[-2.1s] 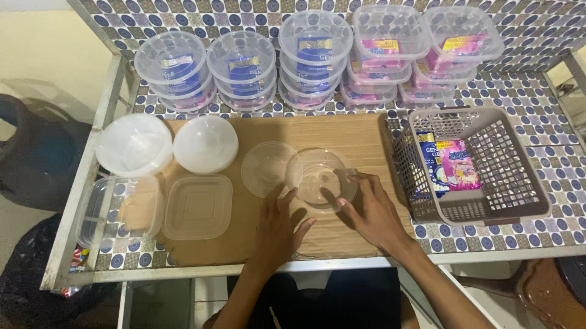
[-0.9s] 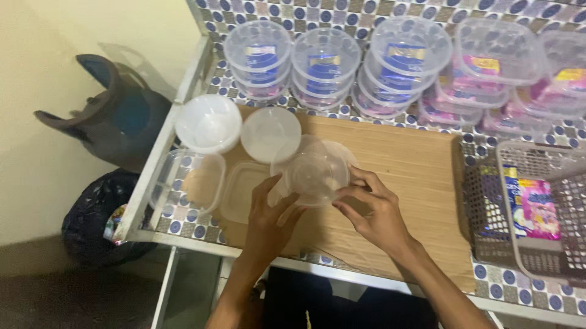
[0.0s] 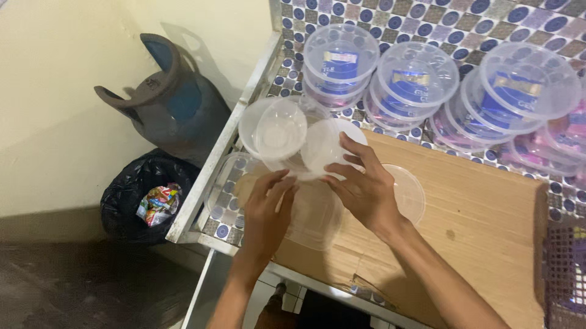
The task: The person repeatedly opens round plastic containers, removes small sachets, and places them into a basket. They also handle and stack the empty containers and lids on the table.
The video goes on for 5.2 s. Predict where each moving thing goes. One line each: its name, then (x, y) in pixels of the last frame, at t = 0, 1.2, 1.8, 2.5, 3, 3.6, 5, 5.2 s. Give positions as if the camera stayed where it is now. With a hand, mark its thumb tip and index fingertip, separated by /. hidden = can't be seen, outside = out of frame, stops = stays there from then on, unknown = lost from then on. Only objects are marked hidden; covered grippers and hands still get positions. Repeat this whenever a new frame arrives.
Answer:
empty clear round container: (286, 135) (275, 129) (273, 124) stops
clear round lid: (397, 196) (397, 196) (397, 196) (397, 196) (405, 207) (403, 206) (334, 151) (333, 151)
left hand: (295, 188)/(292, 178) (259, 170)/(269, 154) (309, 193)/(312, 181) (388, 242)/(396, 225) (398, 243)/(404, 222) (400, 243)/(403, 221) (335, 193)/(323, 166) (334, 195)/(323, 166)
right hand: (325, 181)/(329, 166) (293, 158)/(297, 141) (332, 184)/(335, 172) (412, 229)/(426, 209) (423, 237)/(451, 207) (413, 251)/(447, 213) (345, 185)/(373, 142) (345, 184)/(366, 150)

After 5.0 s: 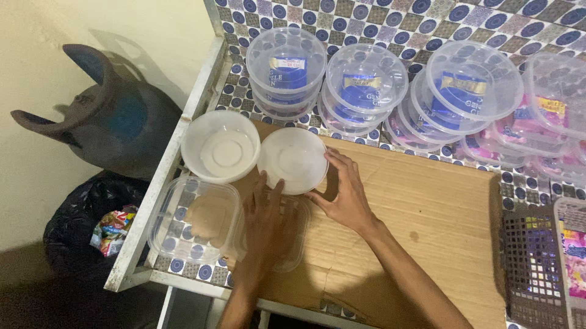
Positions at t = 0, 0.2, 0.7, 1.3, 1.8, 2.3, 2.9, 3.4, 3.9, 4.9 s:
lidded round container with blue sachet: (471, 83) (471, 83) (471, 83) (471, 83) (471, 83) (471, 83) (471, 70) (494, 91) (460, 179) (417, 216)
left hand: (295, 207)/(279, 180) (295, 210)/(279, 180) (291, 207)/(278, 178) (290, 202)/(282, 176) (343, 183)/(359, 165) (460, 149)/(479, 123) (445, 147)/(468, 115) (471, 160)/(506, 141) (444, 232)/(472, 224) (407, 263)/(426, 253)
right hand: (305, 196)/(327, 151) (305, 195)/(322, 158) (308, 194)/(318, 161) (309, 189)/(323, 162) (399, 166)/(404, 157) (500, 123)/(511, 105) (500, 110)/(506, 96) (527, 151)/(539, 140) (497, 243)/(507, 233) (438, 268)/(442, 261)

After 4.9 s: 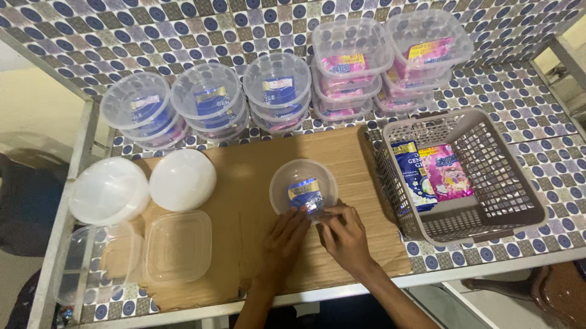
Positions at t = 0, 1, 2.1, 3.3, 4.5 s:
left hand: (298, 232)/(306, 217) (303, 226)/(307, 215) (303, 226)/(305, 210) (302, 219)/(301, 213) (305, 227)/(307, 214)
right hand: (325, 226)/(322, 218) (316, 226)/(344, 183) (309, 228)/(341, 180) (312, 229)/(342, 184) (320, 221)/(333, 186)

